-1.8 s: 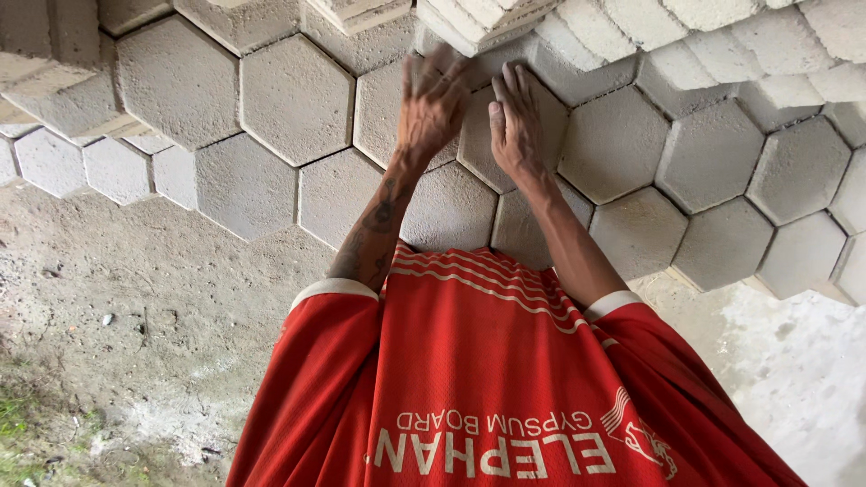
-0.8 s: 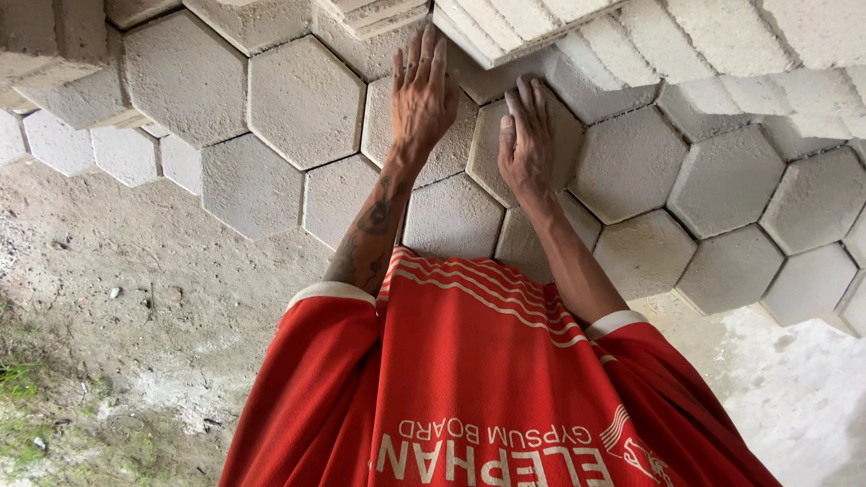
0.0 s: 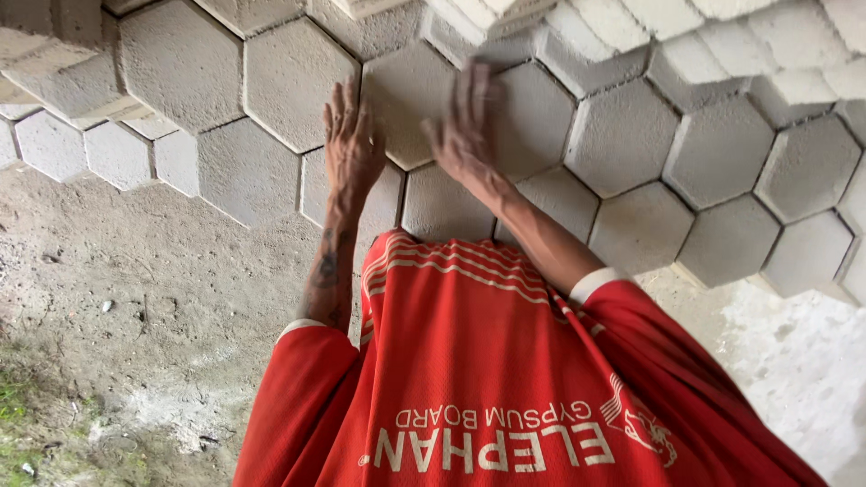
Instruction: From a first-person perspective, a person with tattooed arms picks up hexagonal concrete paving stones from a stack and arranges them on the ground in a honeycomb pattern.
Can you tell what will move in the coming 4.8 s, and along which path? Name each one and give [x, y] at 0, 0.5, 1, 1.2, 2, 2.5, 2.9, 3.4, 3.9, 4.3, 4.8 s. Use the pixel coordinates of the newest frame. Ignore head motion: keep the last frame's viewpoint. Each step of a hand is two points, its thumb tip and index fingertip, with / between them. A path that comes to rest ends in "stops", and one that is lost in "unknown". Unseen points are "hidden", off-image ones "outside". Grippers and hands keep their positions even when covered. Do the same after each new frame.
left hand: [373, 123]/[362, 87] [340, 166]/[325, 139] [337, 169]/[324, 141] [335, 169]/[322, 142] [336, 156]/[329, 126] [336, 200]/[327, 169] [322, 215]/[322, 193] [259, 157]/[273, 144] [264, 100]/[264, 64] [262, 104]/[260, 67] [262, 92]/[262, 57]
right hand: [425, 123]/[454, 75] [392, 134]/[404, 90] [402, 172]/[409, 123] [388, 222]/[374, 185] [393, 169]/[442, 147] [377, 257]/[397, 214] [378, 253]/[399, 214] [326, 223]/[336, 192] [342, 155]/[376, 129] [337, 121]/[353, 75] [306, 64]/[339, 26]

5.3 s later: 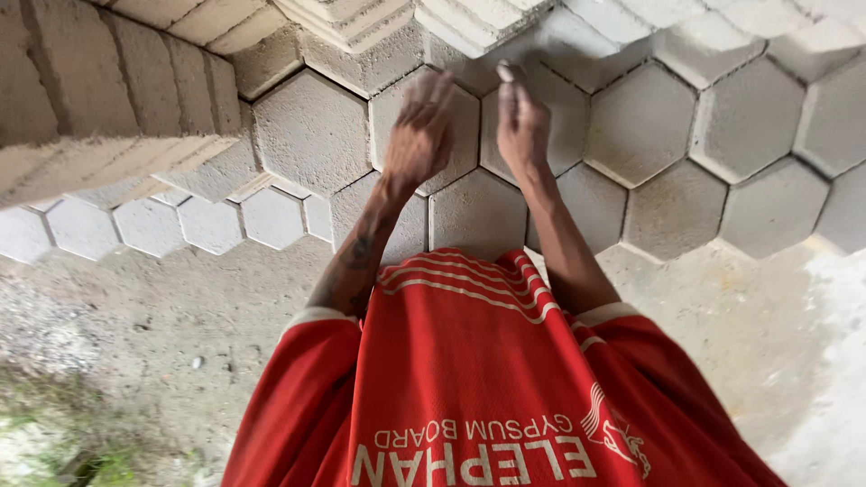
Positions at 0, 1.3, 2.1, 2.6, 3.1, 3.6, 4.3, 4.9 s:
left hand: [448, 116]/[456, 87] [336, 149]/[317, 123] [335, 159]/[318, 135] [329, 159]/[315, 133] [333, 153]/[324, 127] [340, 83]/[335, 52] [342, 105]/[341, 78] [292, 159]/[289, 136]
right hand: [506, 89]/[498, 79] [361, 98]/[369, 49] [388, 133]/[408, 84] [388, 131]/[407, 81] [388, 129]/[407, 79] [388, 128]/[407, 77] [388, 113]/[408, 65] [323, 121]/[323, 75]

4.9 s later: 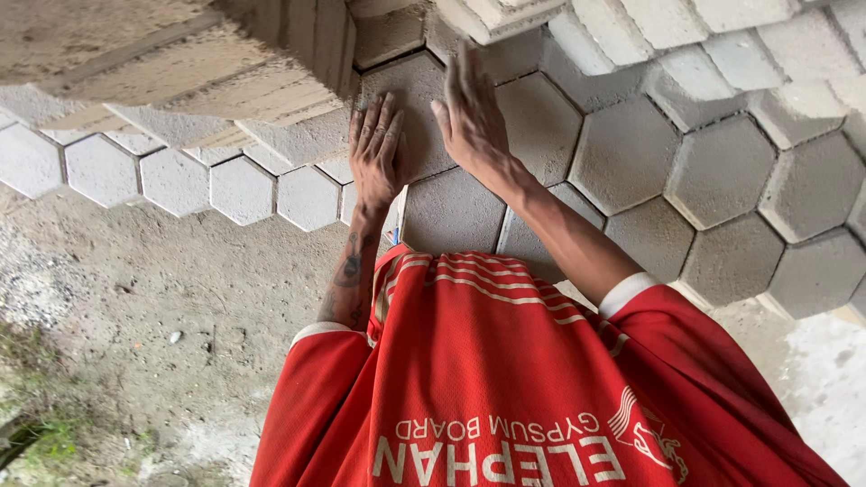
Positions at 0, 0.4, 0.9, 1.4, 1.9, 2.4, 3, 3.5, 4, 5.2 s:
left hand: [400, 135]/[403, 111] [393, 135]/[400, 113] [390, 135]/[398, 114] [389, 136]/[399, 116] [396, 137]/[404, 115] [418, 104]/[419, 70] [450, 56]/[431, 9] [428, 23]/outside [424, 14]/outside [404, 57]/[425, 33]
right hand: [432, 105]/[450, 59] [404, 68]/[409, 25] [420, 55]/[416, 16] [412, 35]/outside [395, 45]/[385, 30] [487, 112]/[479, 81] [494, 115]/[487, 85] stops

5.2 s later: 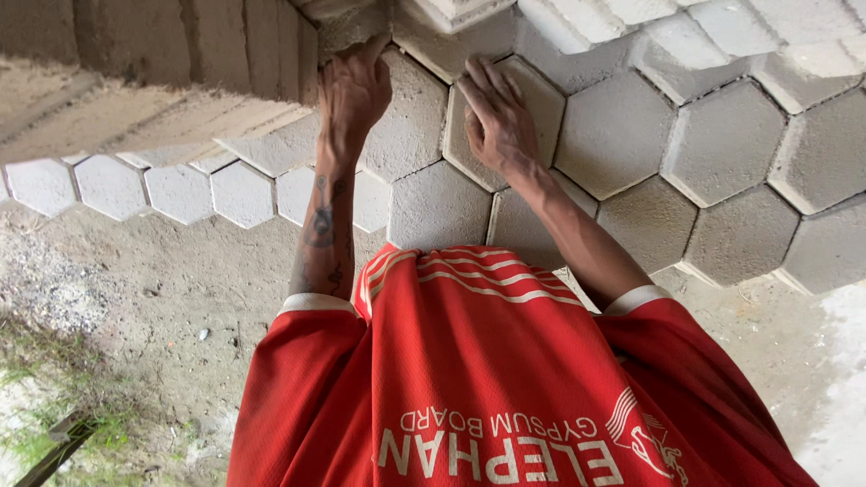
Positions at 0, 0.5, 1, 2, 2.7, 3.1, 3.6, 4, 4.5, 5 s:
left hand: [372, 57]/[391, 30] [405, 75]/[410, 79] [397, 118]/[402, 91] [384, 147]/[389, 142] [446, 264]/[454, 238] [442, 277]/[442, 250] [491, 300]/[461, 273] [466, 311]/[461, 293] [378, 348]/[368, 324] [162, 315]/[122, 276]
right hand: [469, 106]/[461, 73] [470, 110]/[459, 79] [452, 142]/[447, 105] [440, 217]/[451, 195] [504, 258]/[518, 233] [515, 302]/[532, 282] [562, 352]/[580, 335] [562, 375]/[569, 356] [488, 377]/[487, 350] [312, 321]/[334, 276]

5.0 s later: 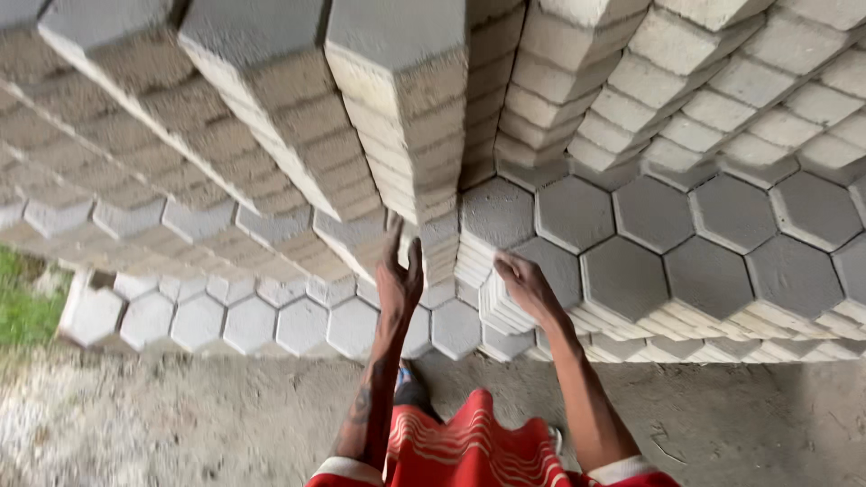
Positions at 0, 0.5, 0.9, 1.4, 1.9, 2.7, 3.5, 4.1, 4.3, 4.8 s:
gray hexagonal concrete paving stone: [399, 24] [399, 24] [392, 63] [401, 83] [415, 110] [423, 277] [449, 319] [452, 309] stops
left hand: [415, 246]/[401, 221] [388, 144]/[334, 82] [337, 127]/[297, 75] [341, 107]/[302, 75] [331, 120]/[313, 89] [385, 282]/[369, 258] [437, 308]/[431, 298] [431, 301]/[434, 306] [429, 302]/[430, 306] [410, 325]/[409, 331]
right hand: [496, 263]/[498, 255] [462, 45]/[479, 42] [395, 90]/[438, 85] [458, 19]/[472, 6] [444, 109]/[497, 85] [435, 282]/[471, 271] [460, 315]/[473, 322] [463, 312]/[470, 321] [466, 311]/[473, 321] [450, 327]/[453, 336]

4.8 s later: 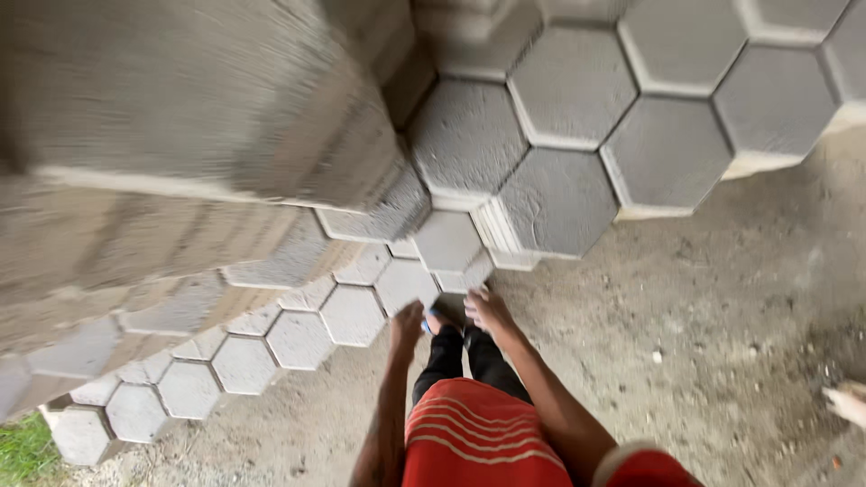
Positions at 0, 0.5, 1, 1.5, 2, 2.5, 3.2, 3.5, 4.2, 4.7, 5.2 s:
gray hexagonal concrete paving stone: [189, 81] [189, 81] [259, 130] [272, 111] [318, 179] [419, 283] [455, 281] [453, 257] [450, 241] stops
left hand: [418, 302]/[419, 304] [246, 334]/[230, 276] [112, 434]/[86, 325] [154, 344]/[31, 292] [219, 345]/[145, 290] [355, 384]/[312, 339] [434, 293]/[422, 275] [430, 269]/[416, 247] [428, 257]/[443, 245] [441, 264]/[440, 244] [445, 263]/[443, 247]
right hand: [467, 290]/[472, 291] [375, 181]/[406, 148] [259, 356]/[389, 195] [262, 81]/[320, 82] [344, 325]/[415, 226] [451, 368]/[505, 295] [462, 301]/[487, 276] [455, 290]/[480, 260] [462, 270]/[449, 246] [467, 286]/[486, 266] [474, 272]/[477, 260]

